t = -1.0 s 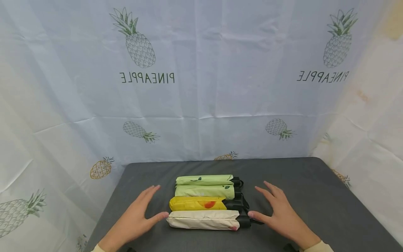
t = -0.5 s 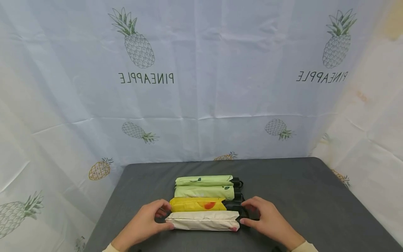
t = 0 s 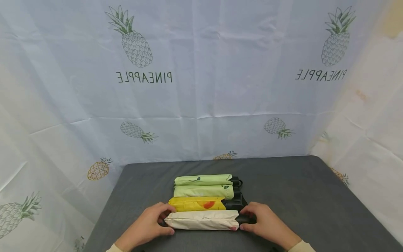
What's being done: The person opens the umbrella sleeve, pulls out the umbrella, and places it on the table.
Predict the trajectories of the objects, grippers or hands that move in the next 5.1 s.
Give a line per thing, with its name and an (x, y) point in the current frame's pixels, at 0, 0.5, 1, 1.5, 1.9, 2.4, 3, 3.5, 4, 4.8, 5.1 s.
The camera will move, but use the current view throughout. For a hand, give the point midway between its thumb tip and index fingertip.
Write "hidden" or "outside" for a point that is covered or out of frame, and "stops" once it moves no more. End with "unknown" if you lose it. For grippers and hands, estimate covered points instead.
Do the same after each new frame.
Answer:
cream umbrella sleeve with red print: (202, 220) (202, 223) (202, 217) (202, 190) (206, 180) stops
black folded umbrella with striped green tip: (243, 220) (244, 221) (246, 211) (245, 189) (247, 179) (248, 180) (249, 181) (251, 181) stops
left hand: (175, 227) (175, 231) (174, 224) (175, 193) (181, 183) stops
right hand: (240, 226) (240, 228) (241, 218) (243, 191) (246, 178) (245, 180) (245, 181) (248, 180) (254, 177) (260, 174) (263, 173)

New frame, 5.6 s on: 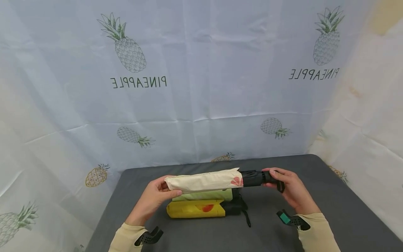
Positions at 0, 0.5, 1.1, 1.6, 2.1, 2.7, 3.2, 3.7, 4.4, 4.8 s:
cream umbrella sleeve with red print: (204, 181) (205, 182) (207, 181) (205, 181) (206, 183) (205, 184) (208, 185) (208, 192) (201, 232) (205, 233)
black folded umbrella with striped green tip: (254, 178) (255, 178) (258, 178) (259, 177) (260, 179) (263, 179) (275, 180) (287, 175) (278, 172) (277, 173)
left hand: (180, 186) (180, 187) (180, 187) (179, 186) (179, 187) (180, 188) (182, 189) (184, 194) (172, 233) (178, 235)
right hand: (268, 171) (273, 172) (278, 171) (283, 171) (288, 172) (293, 173) (312, 175) (326, 175) (311, 170) (305, 173)

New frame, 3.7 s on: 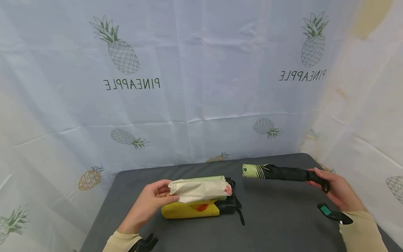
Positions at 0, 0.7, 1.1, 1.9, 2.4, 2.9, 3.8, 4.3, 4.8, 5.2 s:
cream umbrella sleeve with red print: (200, 190) (194, 228) stops
black folded umbrella with striped green tip: (278, 173) (270, 170) stops
yellow umbrella sleeve: (191, 210) (191, 210) (191, 210) (191, 210) (191, 210) (190, 208) (192, 210) (191, 193) stops
black folded umbrella with yellow tip: (226, 206) (226, 206) (226, 206) (226, 206) (226, 206) (224, 206) (227, 208) (228, 191) stops
left hand: (178, 194) (167, 233) (173, 235) (158, 212) (165, 210) (166, 214) (168, 221) (169, 197) (172, 195) (174, 196)
right hand: (315, 172) (301, 168) (296, 171) (300, 173) (249, 184) (230, 210) (229, 212) (231, 193) (229, 187) (228, 188)

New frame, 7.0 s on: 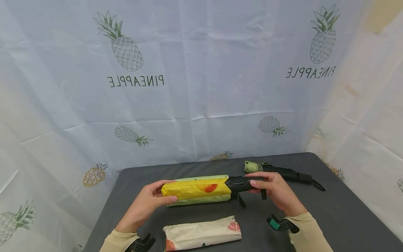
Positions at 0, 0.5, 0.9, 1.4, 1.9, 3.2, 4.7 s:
black folded umbrella with yellow tip: (239, 184) (240, 184) (241, 183) (242, 183) (244, 183) (246, 182) (269, 182)
right hand: (249, 181) (252, 180) (254, 179) (256, 179) (258, 178) (266, 176) (302, 178)

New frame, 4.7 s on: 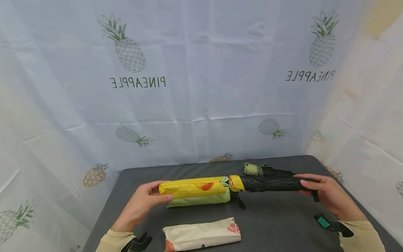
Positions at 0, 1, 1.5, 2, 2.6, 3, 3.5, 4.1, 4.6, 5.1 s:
yellow umbrella sleeve: (192, 188) (195, 216) stops
black folded umbrella with yellow tip: (269, 183) (291, 182) stops
light green umbrella sleeve: (200, 200) (200, 200) (200, 200) (200, 200) (200, 200) (200, 195) (199, 190) (200, 182) (199, 180) (200, 178)
black folded umbrella: hidden (234, 194) (234, 194) (234, 194) (234, 194) (233, 192) (233, 187) (237, 179) (238, 177) (240, 176)
left hand: (171, 192) (177, 224) (173, 207) (167, 196) (172, 199) (173, 204) (171, 197) (172, 187) (174, 183) (176, 182)
right hand: (301, 180) (317, 185) (317, 189) (300, 177) (232, 195) (232, 195) (232, 191) (235, 181) (236, 178) (236, 177)

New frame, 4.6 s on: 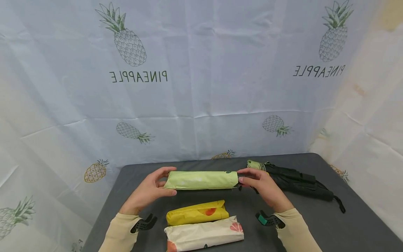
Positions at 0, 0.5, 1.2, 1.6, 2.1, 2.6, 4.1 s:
right hand: (239, 177) (239, 176) (240, 176) (243, 178) (246, 175) (250, 175) (261, 172)

